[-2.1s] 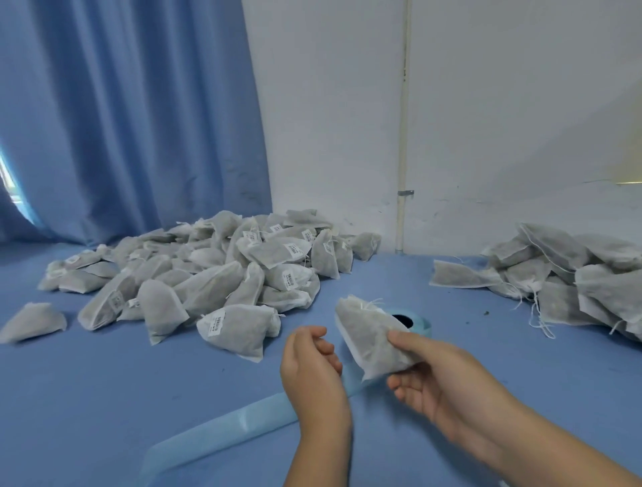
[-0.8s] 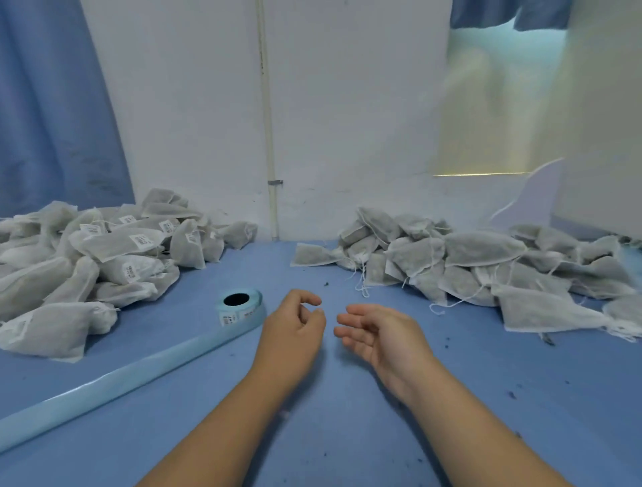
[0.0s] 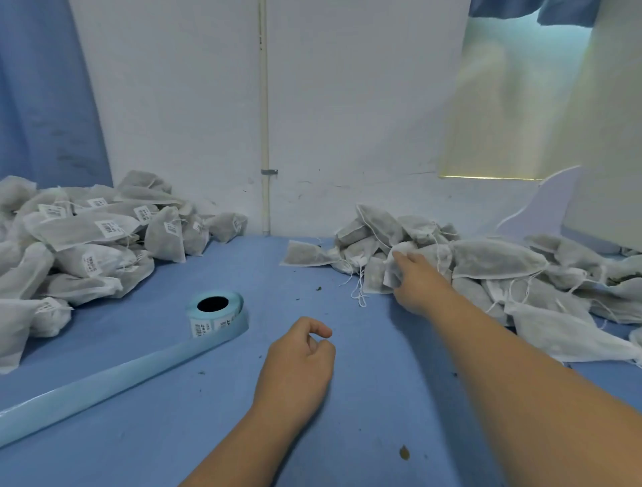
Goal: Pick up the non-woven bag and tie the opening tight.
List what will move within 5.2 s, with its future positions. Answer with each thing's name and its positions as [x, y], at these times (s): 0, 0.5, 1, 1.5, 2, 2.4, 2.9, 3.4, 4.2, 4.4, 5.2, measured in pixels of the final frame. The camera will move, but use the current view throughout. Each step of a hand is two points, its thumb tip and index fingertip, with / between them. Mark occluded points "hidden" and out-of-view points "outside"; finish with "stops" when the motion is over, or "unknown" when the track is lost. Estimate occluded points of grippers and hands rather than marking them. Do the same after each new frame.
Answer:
white non-woven drawstring bag: [419, 263] [401, 275] [325, 349] [338, 418] [305, 339] [330, 366] [335, 380] [301, 392] [301, 408] [302, 411] [300, 419]
left hand: [319, 343]/[330, 336] [321, 334]/[332, 333] [336, 331]/[336, 330] [352, 383]/[375, 376] [313, 331]/[321, 319] [380, 353]/[397, 372] [385, 297]/[398, 308] [384, 329]/[382, 347] [357, 326]/[360, 347] [364, 332]/[366, 352] [375, 353]/[377, 375]
right hand: [402, 285]/[394, 251] [393, 289]/[394, 284] [311, 393]/[291, 378] [365, 337]/[394, 380] [387, 318]/[384, 339] [396, 325]/[398, 344] [376, 340]/[384, 361] [394, 336]/[388, 346] [397, 318]/[400, 326] [373, 333]/[373, 348] [365, 363]/[375, 366]

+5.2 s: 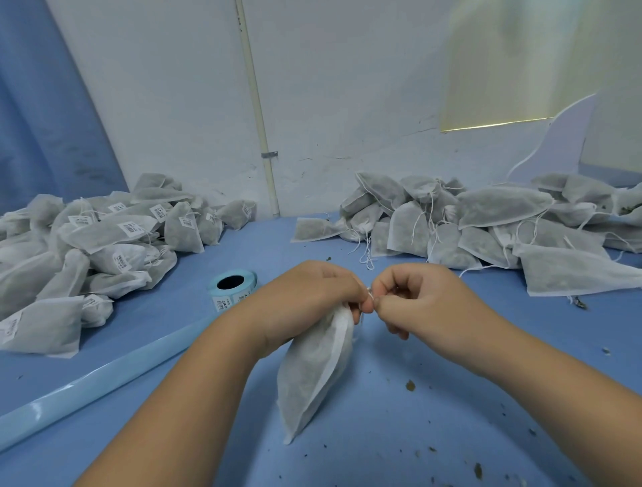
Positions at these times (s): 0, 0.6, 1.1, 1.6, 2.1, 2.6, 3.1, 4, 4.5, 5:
white non-woven drawstring bag: [314, 367] [318, 365] [319, 363] [319, 359] [319, 354] [320, 362] [319, 355] [312, 354] [314, 347] [312, 344]
left hand: [368, 299]/[372, 318] [371, 292]/[362, 307] [371, 285]/[363, 302] [369, 279]/[362, 297] [367, 278]/[365, 296] [377, 281]/[371, 302] [370, 270]/[368, 293] [378, 272]/[374, 298] [375, 275]/[364, 295] [366, 272]/[354, 290]
right hand: [361, 310]/[371, 311] [376, 291]/[375, 295] [372, 295]/[364, 290] [375, 290]/[365, 287] [370, 287]/[368, 304] [370, 284]/[371, 302] [373, 281]/[364, 288] [405, 251]/[420, 259] [418, 263]/[420, 265] [418, 274]/[426, 277]

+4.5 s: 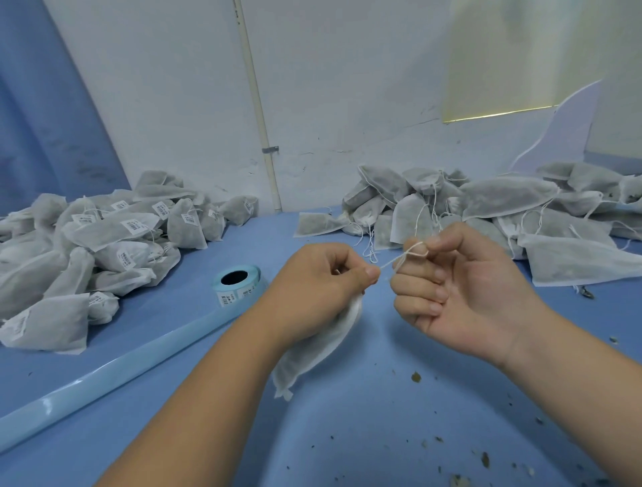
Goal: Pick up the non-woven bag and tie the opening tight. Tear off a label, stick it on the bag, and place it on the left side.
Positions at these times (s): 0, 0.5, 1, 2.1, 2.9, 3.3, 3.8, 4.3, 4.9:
white non-woven drawstring bag: [319, 339] [316, 337] [327, 340] [361, 314] [191, 340] [199, 350] [152, 371] [156, 379] [204, 352]
white barcode label: hidden hidden hidden hidden hidden hidden [248, 299] [250, 306] [247, 314]
left hand: [378, 267]/[368, 287] [370, 264]/[358, 282] [382, 271]/[370, 291] [377, 271]/[376, 289] [181, 307]/[188, 318] [189, 311]/[184, 325] [139, 324]/[135, 342] [145, 325]/[132, 345] [187, 316]/[194, 334]
right hand: [422, 253]/[424, 255] [422, 265]/[430, 268] [425, 240]/[459, 246] [373, 294]/[368, 300] [289, 327]/[277, 313] [261, 289]/[230, 276] [268, 301]/[245, 292] [258, 302]/[244, 287] [237, 329]/[236, 298]

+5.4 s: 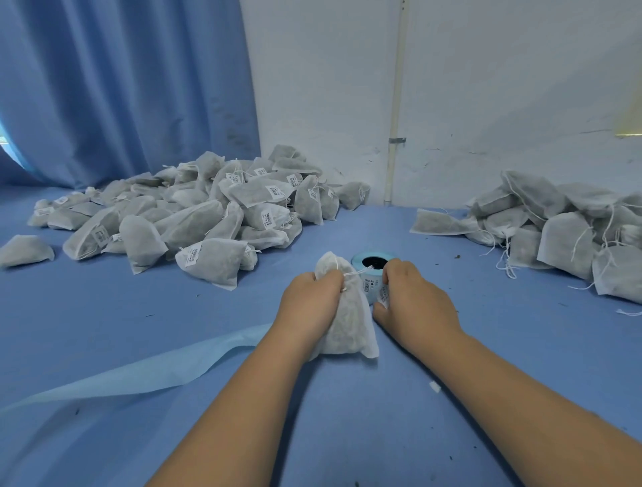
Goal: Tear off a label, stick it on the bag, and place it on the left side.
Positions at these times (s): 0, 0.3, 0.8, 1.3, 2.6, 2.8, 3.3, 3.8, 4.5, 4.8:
white non-woven drawstring bag: [345, 309] [349, 314] [350, 316] [352, 318] [388, 326] [384, 321] [385, 320] [383, 324] [404, 328] [387, 312]
white barcode label: [384, 295] hidden hidden hidden [447, 251] [441, 270] [415, 289] [409, 301] [432, 305] [393, 287]
left hand: [333, 274]/[337, 292] [338, 277]/[340, 294] [340, 281]/[338, 298] [342, 282]/[336, 299] [414, 309]/[413, 305] [410, 301]/[403, 299] [414, 303]/[413, 300] [397, 301]/[406, 311] [416, 294]/[420, 301] [380, 271]/[393, 285]
right hand: [376, 297]/[388, 280] [392, 299]/[388, 288] [397, 308]/[398, 293] [385, 305]/[386, 292] [445, 263]/[439, 247] [446, 281]/[439, 269] [427, 309]/[427, 303] [421, 316]/[391, 308] [418, 282]/[414, 305] [380, 309]/[371, 306]

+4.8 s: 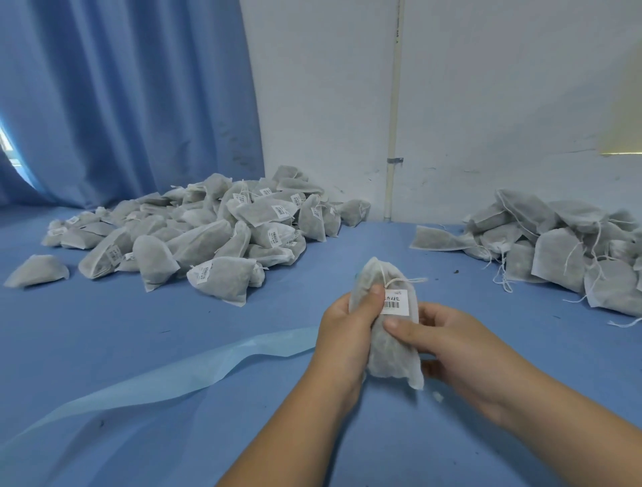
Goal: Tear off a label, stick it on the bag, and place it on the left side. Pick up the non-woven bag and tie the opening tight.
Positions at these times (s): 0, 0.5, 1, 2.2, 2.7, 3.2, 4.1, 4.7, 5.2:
white non-woven drawstring bag: [389, 325] [291, 253] [232, 206] stops
white non-woven drawstring bag: [560, 259] [560, 259] [560, 259] [560, 259] [559, 253] [553, 257] [497, 320] [477, 312] [522, 331]
white barcode label: [394, 302] [267, 222] hidden [301, 200] stops
left hand: [382, 287]/[395, 300] [242, 281]/[281, 273] [244, 276]/[279, 275] [477, 301]/[497, 301] [473, 306]/[490, 307] [476, 307]/[491, 309] [527, 297]/[519, 308] [477, 313]/[509, 269] [584, 291]/[598, 314]
right hand: [383, 323]/[375, 320] [267, 251]/[272, 263] [268, 215]/[265, 214] [519, 313]/[507, 302] [543, 279]/[534, 268] [577, 290]/[559, 291] [570, 267]/[583, 244] [580, 286]/[581, 308] [608, 257]/[616, 276]

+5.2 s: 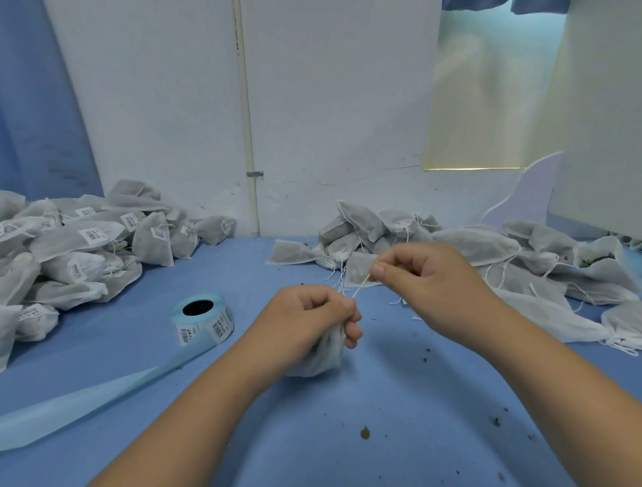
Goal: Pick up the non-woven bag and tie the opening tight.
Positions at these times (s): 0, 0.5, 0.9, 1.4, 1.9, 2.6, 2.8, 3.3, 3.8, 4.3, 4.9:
white non-woven drawstring bag: [319, 346] [297, 355] [295, 368] [318, 380] [313, 373] [302, 380] [296, 395] [311, 398] [325, 396] [324, 382] [309, 369]
left hand: [354, 301]/[357, 324] [335, 264]/[345, 280] [364, 293]/[370, 325] [311, 271]/[305, 284] [336, 279]/[332, 303] [344, 287]/[350, 306] [345, 291]/[349, 308] [351, 291]/[356, 306] [361, 288]/[362, 302] [361, 284]/[359, 303] [343, 263]/[348, 286]
right hand: [370, 266]/[371, 284] [339, 294]/[346, 315] [363, 272]/[369, 292] [350, 259]/[355, 277] [337, 291]/[343, 297] [355, 303]/[355, 309] [360, 306]/[352, 312] [364, 306]/[358, 312] [367, 305]/[359, 311] [369, 299]/[363, 308] [358, 276]/[354, 276]

